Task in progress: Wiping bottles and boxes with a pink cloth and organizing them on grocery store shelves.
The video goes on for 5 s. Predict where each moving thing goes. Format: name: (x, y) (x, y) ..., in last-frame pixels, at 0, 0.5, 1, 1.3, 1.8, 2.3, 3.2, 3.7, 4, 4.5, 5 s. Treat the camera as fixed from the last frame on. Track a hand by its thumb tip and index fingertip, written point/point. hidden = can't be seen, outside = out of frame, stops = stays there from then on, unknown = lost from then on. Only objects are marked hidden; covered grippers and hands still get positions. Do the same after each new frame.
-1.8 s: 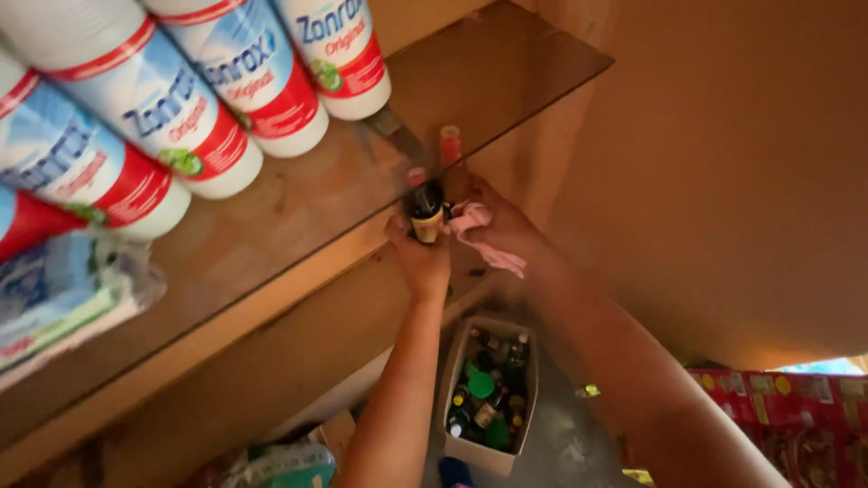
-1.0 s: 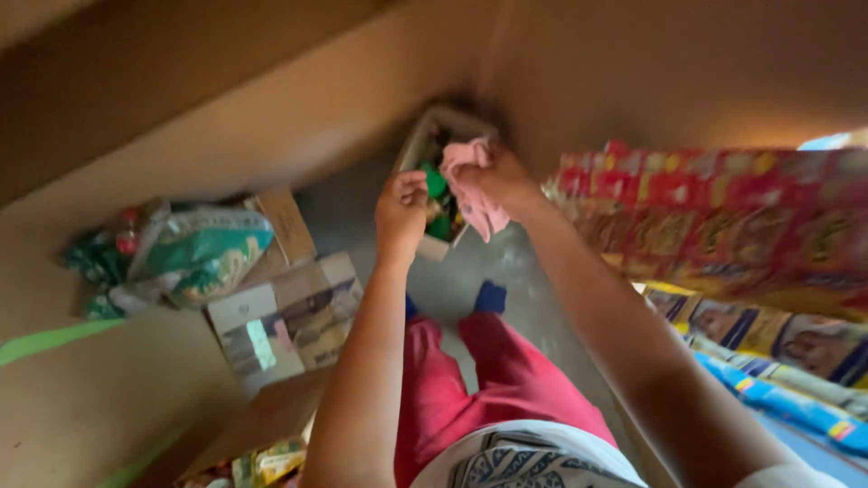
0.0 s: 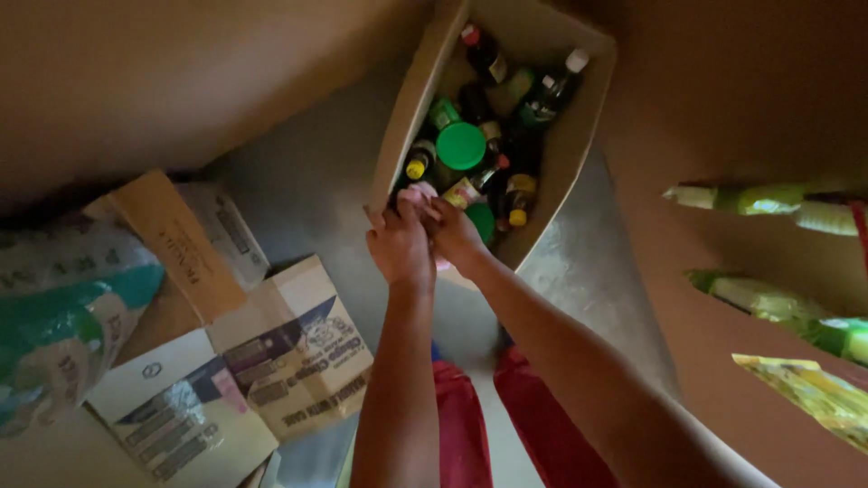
pink cloth: (420, 206) (440, 202) outside hidden hidden hidden hidden hidden hidden hidden hidden
green Mang Tipid bottle with white cap: (460, 254) (543, 406) hidden hidden hidden hidden hidden hidden hidden hidden hidden
left hand: (412, 216)/(405, 204) (451, 240)/(435, 238) unknown
right hand: (422, 219)/(419, 204) (460, 202)/(445, 200) (802, 427)/(637, 382) unknown

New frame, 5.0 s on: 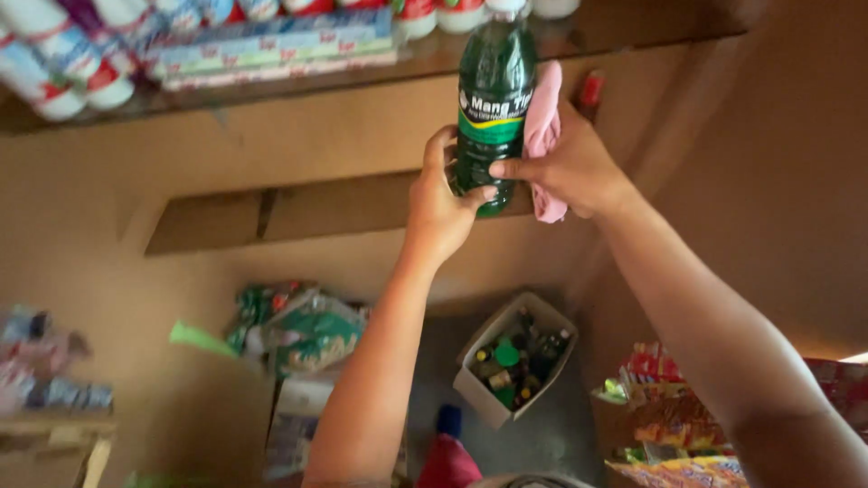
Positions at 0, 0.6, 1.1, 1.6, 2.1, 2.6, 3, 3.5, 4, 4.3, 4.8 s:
pink cloth: (544, 136) (363, 226) (295, 216) (301, 211) (384, 233) (527, 309) (547, 359) (542, 389) (538, 391) (518, 377) (540, 354)
green Mang Tipid bottle with white cap: (492, 115) (311, 224) (242, 204) (237, 196) (295, 154) stops
dark sauce bottle with yellow cap: hidden hidden hidden hidden hidden (530, 392) (530, 392) (530, 392) (524, 388) (507, 380) (516, 336)
left hand: (493, 192)/(455, 129) (347, 272)/(308, 237) (288, 255)/(252, 225) (287, 243)/(247, 216) (335, 248)/(314, 235) (480, 328)/(481, 316) (497, 348)/(498, 343) (517, 406)/(518, 404) (526, 394)/(527, 394) (510, 382)/(511, 379) (512, 330)/(503, 320)
right hand: (495, 173)/(516, 95) (339, 263)/(349, 211) (274, 243)/(284, 188) (286, 229)/(295, 189) (367, 248)/(382, 236) (512, 313)/(515, 301) (538, 354)/(540, 350) (538, 392)/(543, 385) (529, 391)/(541, 386) (516, 373)/(523, 367) (542, 323)/(529, 323)

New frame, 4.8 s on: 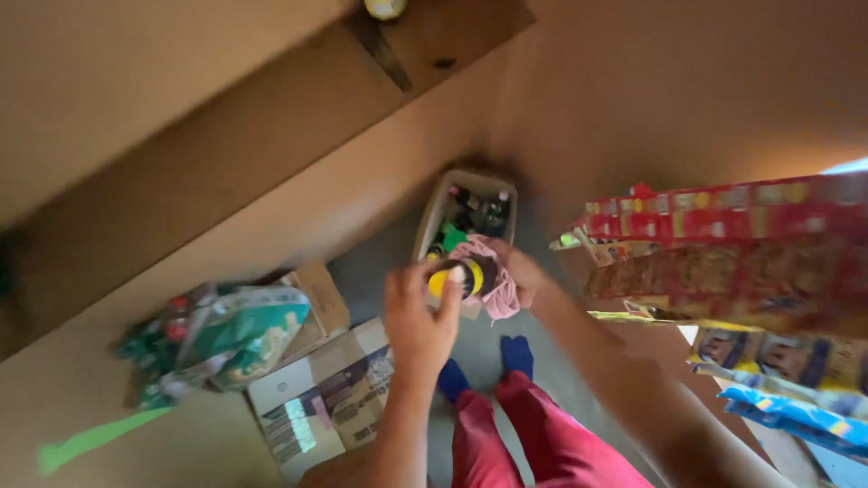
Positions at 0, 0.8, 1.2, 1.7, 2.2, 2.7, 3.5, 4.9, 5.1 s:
pink cloth: (494, 274) (686, 167) (666, 149) outside outside outside outside (517, 282) (484, 292)
dark sauce bottle with yellow cap: (464, 278) (560, 202) (571, 231) (485, 86) (489, 23) outside outside hidden hidden
left hand: (458, 278)/(439, 268) (632, 238)/(521, 139) (651, 278)/(474, 162) (560, 166)/(470, 129) (543, 100)/(493, 33) (473, 25)/outside outside (448, 294)/(446, 287) (437, 308)/(438, 303)
right hand: (481, 234)/(465, 240) (714, 123)/(659, 105) (663, 137)/(626, 106) (574, 33)/outside outside outside outside (509, 281)/(504, 281) (481, 291)/(483, 281)

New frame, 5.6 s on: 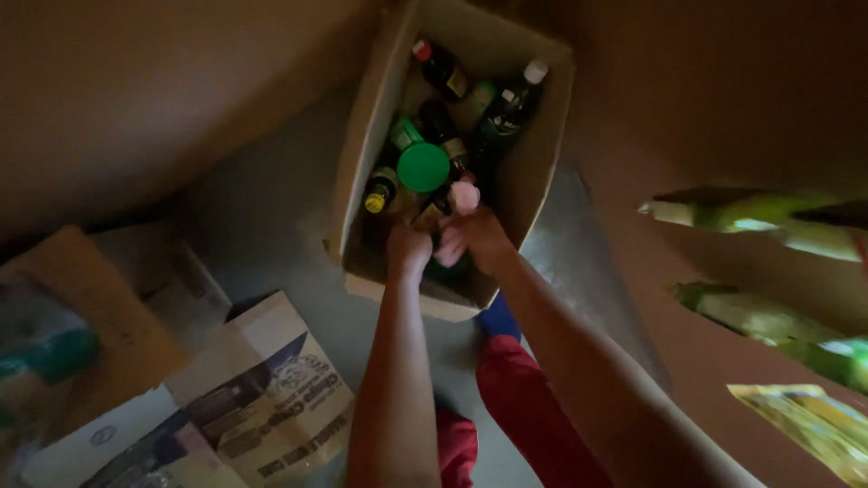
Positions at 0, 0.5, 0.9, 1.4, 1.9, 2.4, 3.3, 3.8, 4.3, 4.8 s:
pink cloth: (460, 214) (453, 241) (502, 243) hidden hidden hidden hidden hidden hidden hidden
left hand: (429, 234)/(421, 219) (449, 241)/(440, 224) (474, 333)/(472, 299) unknown
right hand: (450, 227)/(443, 224) (449, 233)/(439, 226) (491, 244)/(477, 231) unknown

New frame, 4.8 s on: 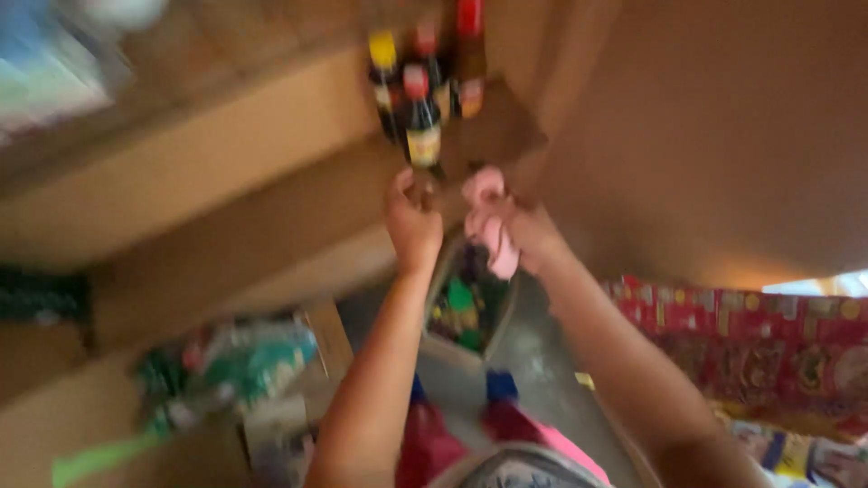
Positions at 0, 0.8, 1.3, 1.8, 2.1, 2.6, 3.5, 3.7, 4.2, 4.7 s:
pink cloth: (491, 221) (479, 358) (458, 351) (461, 396) (464, 363) (493, 360) (445, 295) (442, 296) (427, 373) (412, 441)
green Mang Tipid bottle with white cap: (468, 294) (468, 294) (468, 294) (468, 294) (468, 294) (455, 352) (420, 353) (418, 371) (337, 356) (251, 437)
open cardboard box of bottles: (469, 306) (469, 306) (469, 306) (454, 331) (447, 363) (443, 377) stops
left hand: (429, 185)/(413, 170) (441, 346)/(439, 335) (443, 343)/(430, 333) (448, 376)/(428, 372) (443, 417)/(421, 411) (472, 382)/(459, 367) (462, 387)/(455, 356) (456, 379)/(450, 355) (390, 341)/(383, 326) (295, 429)/(256, 414)
right hand: (484, 197)/(478, 195) (472, 332)/(479, 330) (457, 341)/(460, 336) (456, 411)/(452, 390) (459, 387)/(462, 371) (468, 364)/(471, 354) (430, 298)/(420, 284) (423, 282)/(403, 278) (414, 385)/(423, 328) (365, 384)/(340, 392)

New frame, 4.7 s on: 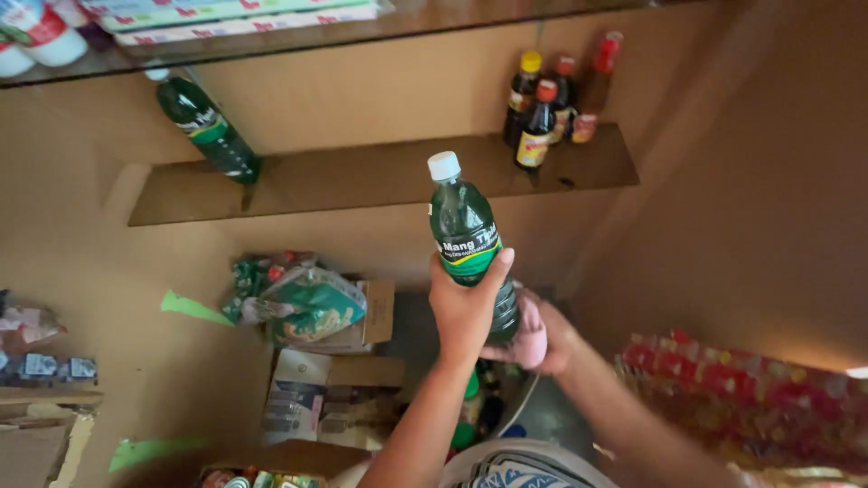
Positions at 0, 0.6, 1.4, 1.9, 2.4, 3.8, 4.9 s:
pink cloth: (526, 336) (411, 228) (338, 170) (324, 177) (347, 180) (503, 354) (482, 382)
green Mang Tipid bottle with white cap: (206, 130) (206, 130) (250, 141) (251, 159) (245, 146) hidden hidden
green Mang Tipid bottle with white cap: (469, 251) (354, 185) (304, 134) (289, 143) (286, 134) hidden hidden
left hand: (504, 253)/(468, 245) (381, 186)/(357, 186) (293, 168)/(247, 161) (302, 181)/(236, 165) (309, 175)/(229, 163) (445, 356)/(447, 358) (468, 395)/(467, 380)
right hand: (514, 280)/(489, 282) (390, 232)/(399, 200) (311, 174)/(323, 127) (304, 179)/(318, 133) (319, 178)/(346, 140) (494, 349)/(503, 345) (479, 384)/(483, 377)

